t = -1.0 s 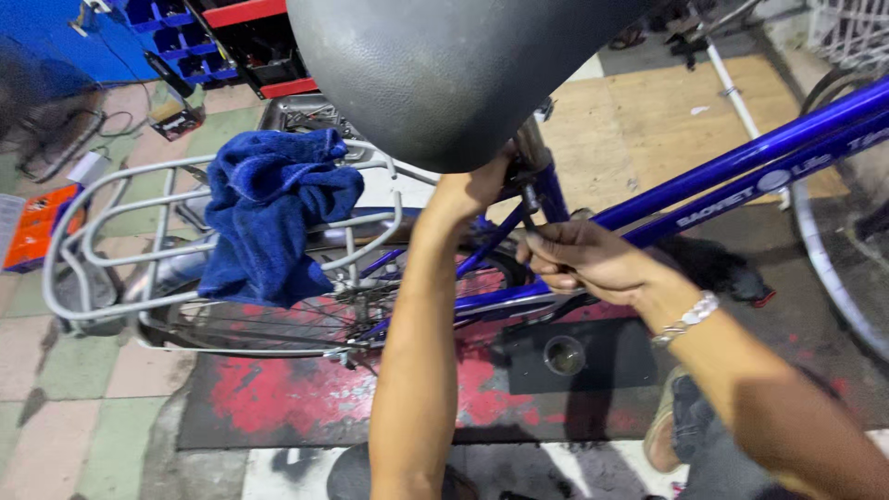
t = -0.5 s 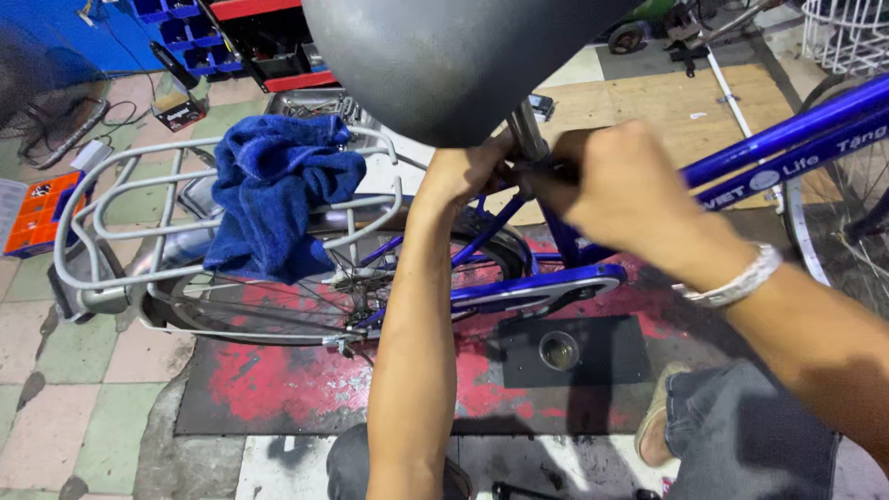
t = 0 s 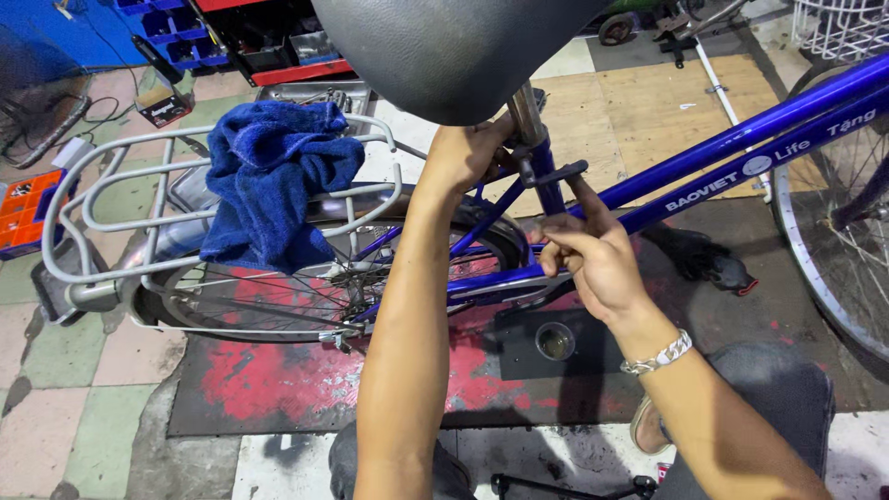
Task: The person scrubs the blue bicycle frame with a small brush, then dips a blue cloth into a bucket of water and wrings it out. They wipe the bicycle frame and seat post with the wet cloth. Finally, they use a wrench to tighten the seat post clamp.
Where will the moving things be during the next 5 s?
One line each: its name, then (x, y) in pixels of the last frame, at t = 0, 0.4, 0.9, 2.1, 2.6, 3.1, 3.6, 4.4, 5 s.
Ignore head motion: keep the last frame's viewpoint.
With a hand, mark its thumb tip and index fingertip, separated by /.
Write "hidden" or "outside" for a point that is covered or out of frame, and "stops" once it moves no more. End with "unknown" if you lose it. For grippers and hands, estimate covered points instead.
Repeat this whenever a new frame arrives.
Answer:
seat clamp lever bolt: (554, 175) (557, 178) (532, 168) (529, 180) hidden hidden hidden (492, 239) (515, 385)
small metal clamp nut: hidden hidden hidden hidden hidden hidden hidden (470, 215) (496, 397)
left hand: (513, 115)/(510, 121) (511, 118)/(510, 121) (516, 112)/(517, 128) (515, 118)/(515, 130) (508, 117)/(504, 150) (502, 119)/(504, 155) (508, 126)/(504, 158) (461, 214)/(481, 209) (487, 405)/(490, 365)
right hand: (548, 229)/(559, 173) (515, 253)/(535, 183) (520, 260)/(542, 186) (509, 270)/(519, 194) (540, 228)/(542, 198) (522, 200)/(535, 173) (509, 179)/(532, 171) (539, 282)/(532, 266) (538, 378)/(517, 379)

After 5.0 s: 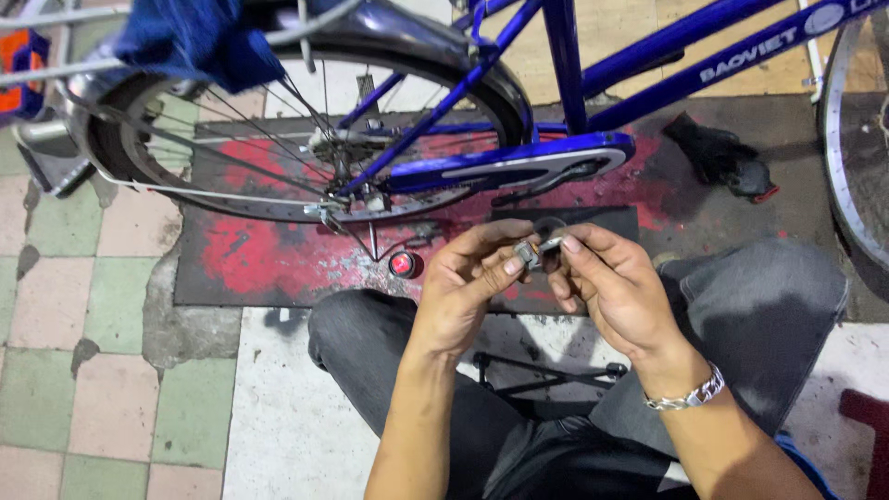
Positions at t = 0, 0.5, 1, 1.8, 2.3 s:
seat clamp lever bolt: (547, 247) (488, 234) hidden hidden hidden
small metal clamp nut: (526, 256) (446, 229) hidden hidden hidden
left hand: (517, 262)/(522, 225) (449, 233)/(446, 212) (476, 273)/(471, 262) (450, 266)/(446, 262) (433, 282)/(415, 271)
right hand: (572, 244)/(549, 245) (495, 232)/(482, 223) (503, 272)/(498, 271) (521, 286)/(523, 289) (518, 293)/(530, 269)

